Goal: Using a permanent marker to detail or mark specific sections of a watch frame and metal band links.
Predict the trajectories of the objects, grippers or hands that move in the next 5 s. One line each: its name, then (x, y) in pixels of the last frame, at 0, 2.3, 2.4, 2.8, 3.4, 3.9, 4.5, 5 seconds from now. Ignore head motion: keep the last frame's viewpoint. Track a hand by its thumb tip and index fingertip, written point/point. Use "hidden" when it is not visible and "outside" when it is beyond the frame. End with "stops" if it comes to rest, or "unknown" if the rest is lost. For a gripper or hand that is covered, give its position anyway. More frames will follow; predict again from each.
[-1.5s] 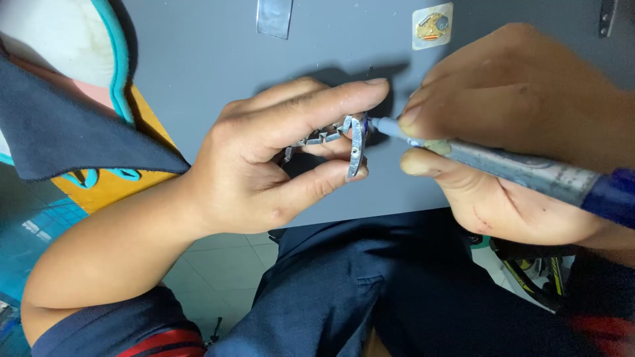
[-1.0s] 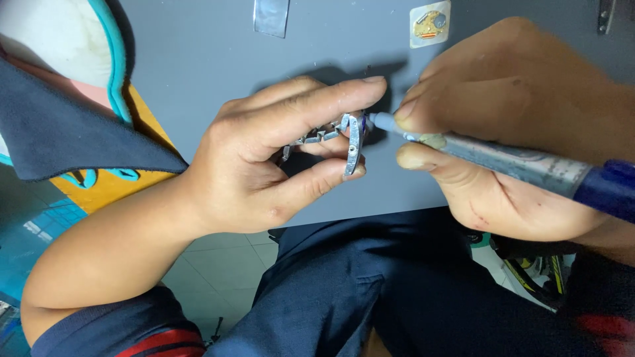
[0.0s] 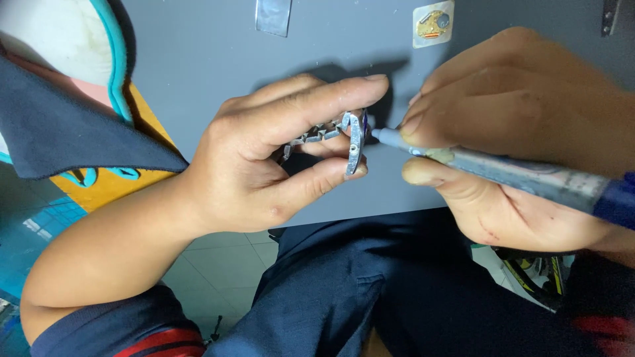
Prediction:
silver watch case with metal band: (353, 142) (352, 143) (353, 143) (352, 145) (303, 122) (295, 260) (186, 200) (198, 233)
grey double-ended marker: (511, 173) hidden (494, 183) (516, 173) (426, 229) hidden hidden hidden
blue marker cap with clip: (617, 202) hidden (592, 212) (634, 212) (468, 335) (359, 271) (233, 143) (259, 172)
left hand: (357, 160)/(370, 86) (354, 160)/(367, 86) (359, 161)/(370, 87) (359, 168)/(371, 89) (280, 175)/(357, 64) (241, 306)/(376, 223) (140, 267)/(266, 141) (152, 292)/(281, 191)

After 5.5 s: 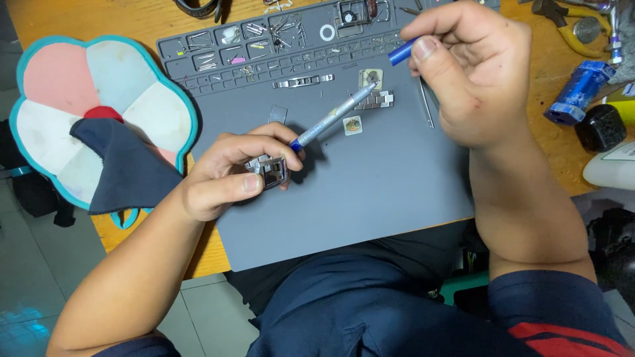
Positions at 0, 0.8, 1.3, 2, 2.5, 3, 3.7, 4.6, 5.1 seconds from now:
silver watch case with metal band: (272, 173) (278, 176) (273, 168) (278, 190) (281, 191) (300, 178) (295, 162) (299, 161) (304, 159)
grey double-ended marker: (333, 116) (327, 126) (330, 137) (346, 146) (361, 147) (437, 75) (393, 151) (382, 173) (384, 175)
short blue marker cap: (402, 53) (364, 106) (366, 123) (395, 123) (413, 121) hidden hidden (420, 173) (425, 175)
blue marker cap with clip: (296, 146) (291, 147) (291, 151) (301, 165) (308, 173) (298, 147) (296, 117) (299, 117) (304, 117)
left hand: (259, 183)/(298, 171) (275, 192)/(300, 171) (261, 176)/(295, 170) (271, 202)/(306, 188) (262, 195)/(310, 197) (303, 195)/(312, 168) (302, 178)/(297, 133) (299, 174)/(298, 138) (302, 172)/(303, 138)
right hand: (418, 38)/(406, 32) (370, 88)/(373, 94) (371, 97)/(391, 126) (323, 164)/(311, 157) (330, 151)/(352, 175) (441, 78)/(419, 94) (367, 166)/(353, 148) (340, 190)/(335, 164) (341, 192)/(335, 162)

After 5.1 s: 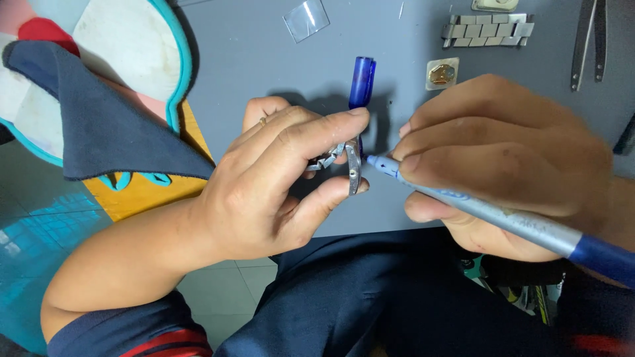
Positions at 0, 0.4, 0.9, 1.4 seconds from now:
grey double-ended marker: (496, 213) (482, 223) (489, 219) (492, 218)
short blue marker cap: (605, 261) (592, 271) (597, 265) (597, 264)

